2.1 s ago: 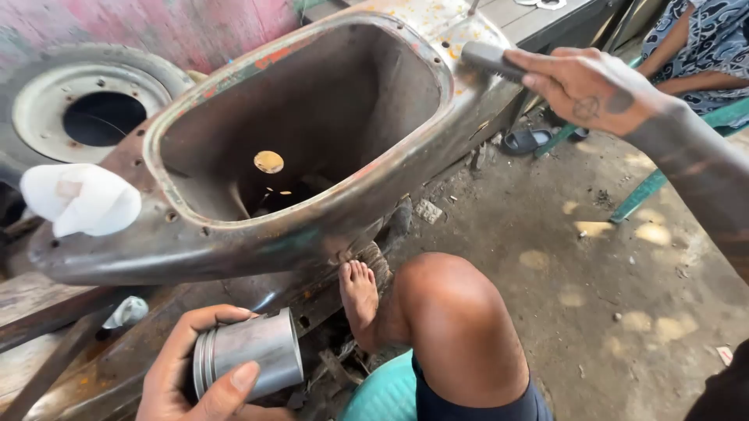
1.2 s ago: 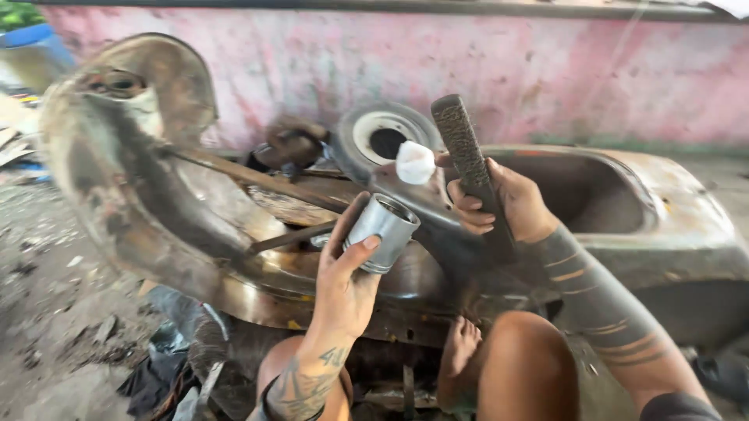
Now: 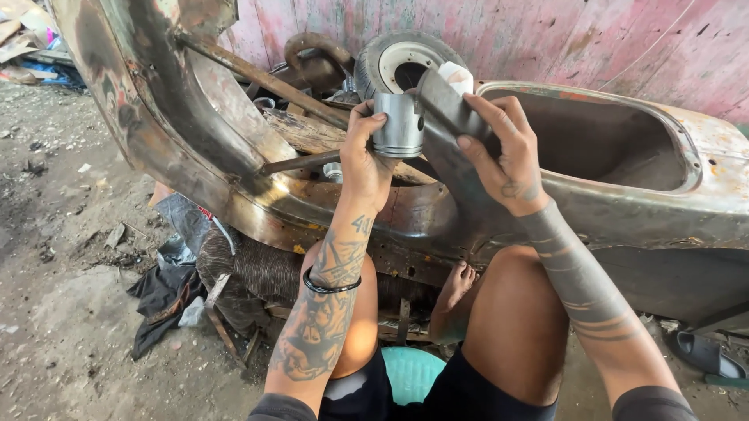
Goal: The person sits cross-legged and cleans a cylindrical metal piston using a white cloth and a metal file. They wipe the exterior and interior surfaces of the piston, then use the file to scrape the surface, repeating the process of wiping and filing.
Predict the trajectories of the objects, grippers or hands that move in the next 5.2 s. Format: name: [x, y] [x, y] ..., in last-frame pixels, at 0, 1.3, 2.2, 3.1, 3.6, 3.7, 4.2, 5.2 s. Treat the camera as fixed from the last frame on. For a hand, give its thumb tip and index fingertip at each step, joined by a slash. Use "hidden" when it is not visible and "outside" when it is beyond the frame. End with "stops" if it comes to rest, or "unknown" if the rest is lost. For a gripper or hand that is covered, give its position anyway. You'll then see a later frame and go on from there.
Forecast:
silver metal piston: [398, 125] [397, 130] [409, 141] [405, 139] [399, 135] [395, 134] [398, 141] [401, 138]
flat metal file: [466, 117] [470, 133] [470, 124] [450, 137] [450, 144] [448, 141] [456, 140] [463, 135]
left hand: [381, 115]/[379, 106] [380, 108]/[393, 110] [394, 114]/[405, 126] [386, 115]/[401, 124] [382, 121]/[397, 121] [375, 119]/[391, 120] [378, 119]/[390, 123] [383, 120]/[399, 123]
right hand: [461, 134]/[467, 94] [451, 148]/[454, 107] [460, 137]/[456, 100] [434, 159]/[428, 122] [433, 166]/[423, 133] [430, 165]/[420, 129] [436, 154]/[430, 119] [449, 152]/[443, 112]

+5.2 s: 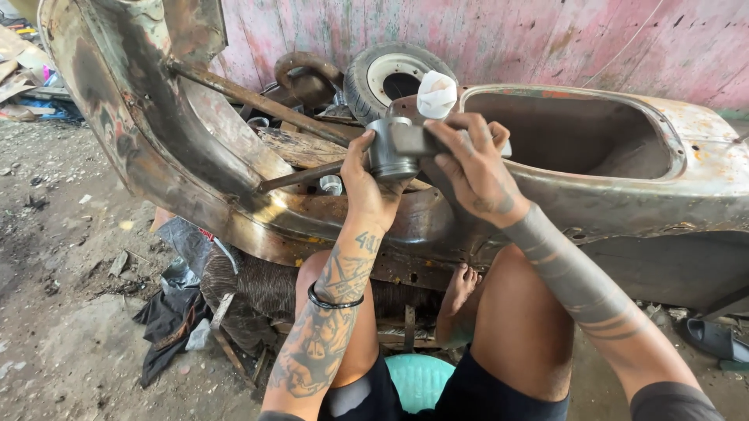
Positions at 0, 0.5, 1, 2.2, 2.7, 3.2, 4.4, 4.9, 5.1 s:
silver metal piston: [391, 149] [390, 147] [389, 153] [390, 155] [393, 150] [399, 156] [369, 253] [374, 253] [367, 256]
flat metal file: [449, 141] [438, 151] [440, 154] [447, 147] [436, 162] [453, 150] [408, 212] [419, 212] [419, 202]
left hand: [372, 133]/[388, 134] [362, 127]/[389, 131] [366, 140]/[386, 137] [367, 137]/[384, 141] [370, 136]/[388, 142] [377, 137]/[392, 142] [338, 245]/[370, 237] [342, 245]/[374, 235] [335, 244]/[369, 231]
right hand: [438, 158]/[428, 121] [427, 169]/[416, 133] [428, 172]/[418, 138] [431, 161]/[422, 127] [420, 181]/[404, 148] [439, 164]/[428, 129] [402, 240]/[374, 217] [409, 241]/[380, 215] [411, 226]/[383, 202]

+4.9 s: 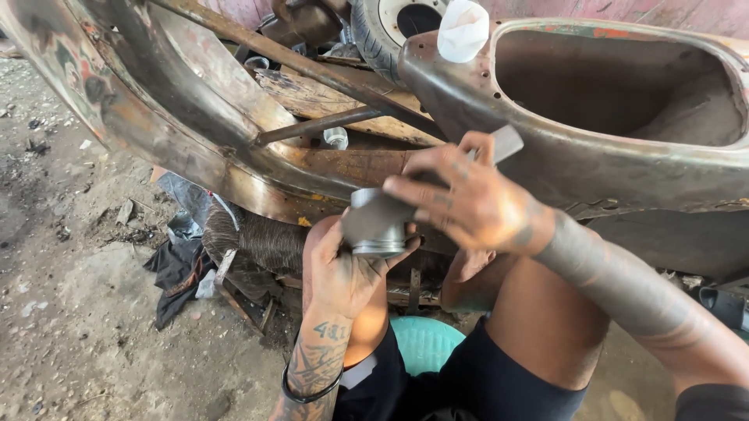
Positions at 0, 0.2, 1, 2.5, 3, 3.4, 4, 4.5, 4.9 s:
silver metal piston: [378, 223] [371, 228] [349, 238] [381, 245] [371, 191] [359, 208] [373, 227] [387, 238] [377, 225]
flat metal file: [433, 184] [433, 170] [425, 219] [576, 170] [463, 169] [387, 196] [383, 200] [395, 191] [391, 192]
left hand: [343, 214]/[379, 203] [335, 214]/[373, 199] [322, 239]/[337, 219] [366, 238]/[372, 226] [351, 189]/[369, 177] [342, 197]/[360, 196] [361, 215]/[379, 211] [375, 220]/[395, 222] [371, 214]/[395, 216]
right hand: [419, 217]/[386, 185] [423, 199]/[391, 169] [410, 237]/[389, 217] [619, 118]/[591, 116] [456, 163]/[444, 160] [392, 209]/[374, 184] [375, 206]/[356, 189] [386, 195]/[378, 181] [379, 201]/[369, 188]

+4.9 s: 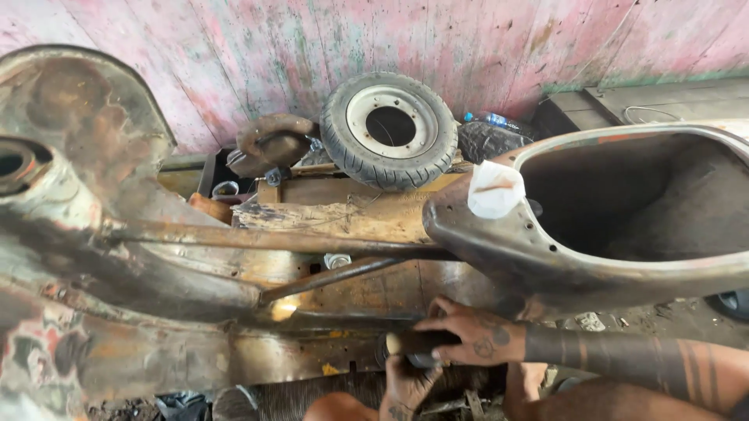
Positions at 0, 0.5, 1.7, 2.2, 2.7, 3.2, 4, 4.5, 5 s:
silver metal piston: [415, 351] [427, 367] [437, 415] outside [468, 420] [480, 420] outside [468, 418] outside
flat metal file: [442, 340] [524, 382] outside outside [548, 400] [552, 395] [552, 406] [549, 417] outside
left hand: [406, 341]/[429, 332] [404, 365]/[429, 341] outside/[435, 401] outside/[448, 406] outside/[453, 390] [445, 417]/[471, 387] [444, 419]/[466, 388] [439, 418]/[456, 385] outside/[460, 393]
right hand: [436, 360]/[413, 338] outside/[459, 392] outside outside outside outside/[489, 411] outside/[495, 419] outside outside

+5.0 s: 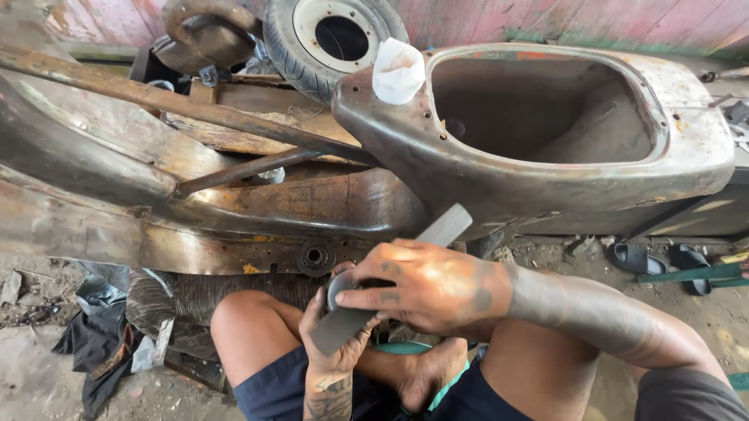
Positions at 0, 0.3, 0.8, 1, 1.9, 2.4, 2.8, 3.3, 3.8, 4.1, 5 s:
silver metal piston: [348, 292] [347, 292] [348, 299] [355, 304] [357, 305] [366, 303] [353, 296] [336, 300] [280, 379] outside outside
flat metal file: [392, 280] [392, 280] [396, 276] [409, 242] [398, 278] [408, 238] [388, 274] [367, 282] [321, 364] outside outside
left hand: [321, 288]/[349, 269] [322, 289]/[348, 273] [322, 292]/[349, 272] [323, 298]/[350, 277] [329, 294]/[355, 272] [336, 295]/[362, 278] [338, 291]/[361, 271] [314, 291]/[335, 270] [243, 360]/[280, 334] outside outside
right hand: [389, 294]/[342, 288] [382, 301]/[344, 292] [383, 298]/[348, 287] [398, 281]/[354, 263] [381, 300]/[348, 284] [387, 283]/[353, 253] [384, 304]/[351, 277] [373, 304]/[327, 276] [331, 381]/[270, 367] outside outside

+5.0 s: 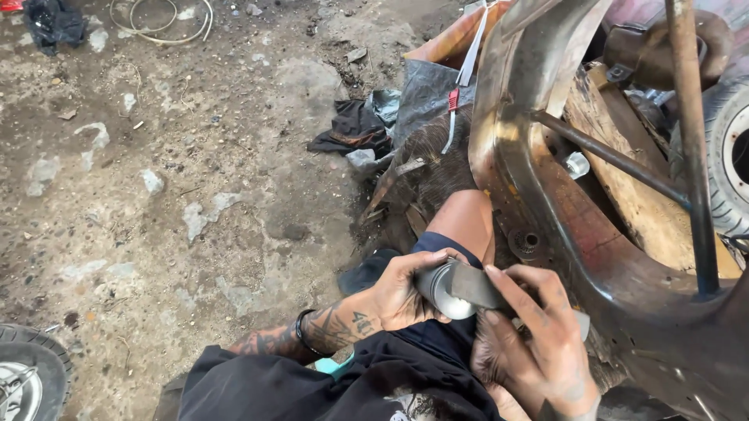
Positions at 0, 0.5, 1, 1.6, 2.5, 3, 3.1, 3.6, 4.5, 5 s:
silver metal piston: [447, 290] [452, 300] [455, 319] [513, 366] [488, 359] [515, 335] [510, 334] [509, 331] [502, 331] [501, 335]
flat metal file: [515, 303] [497, 321] [497, 358] [535, 417] [540, 407] [557, 374] [550, 373] [557, 371] [556, 375] [555, 380]
left hand: [445, 254]/[464, 268] [455, 271]/[466, 282] [459, 294]/[469, 304] [524, 348]/[529, 356] [495, 345]/[497, 356] [527, 320]/[527, 326] [522, 318]/[522, 323] [521, 316]/[525, 322] [516, 317]/[519, 323] [517, 322]/[521, 327]
right hand: [488, 320]/[490, 275] [487, 332]/[498, 296] [479, 362]/[491, 331] [508, 403]/[527, 381] [524, 389]/[532, 366] [532, 358]/[551, 337] [530, 360]/[549, 341] [530, 355]/[548, 341] [524, 356]/[538, 341] [524, 358]/[541, 344]

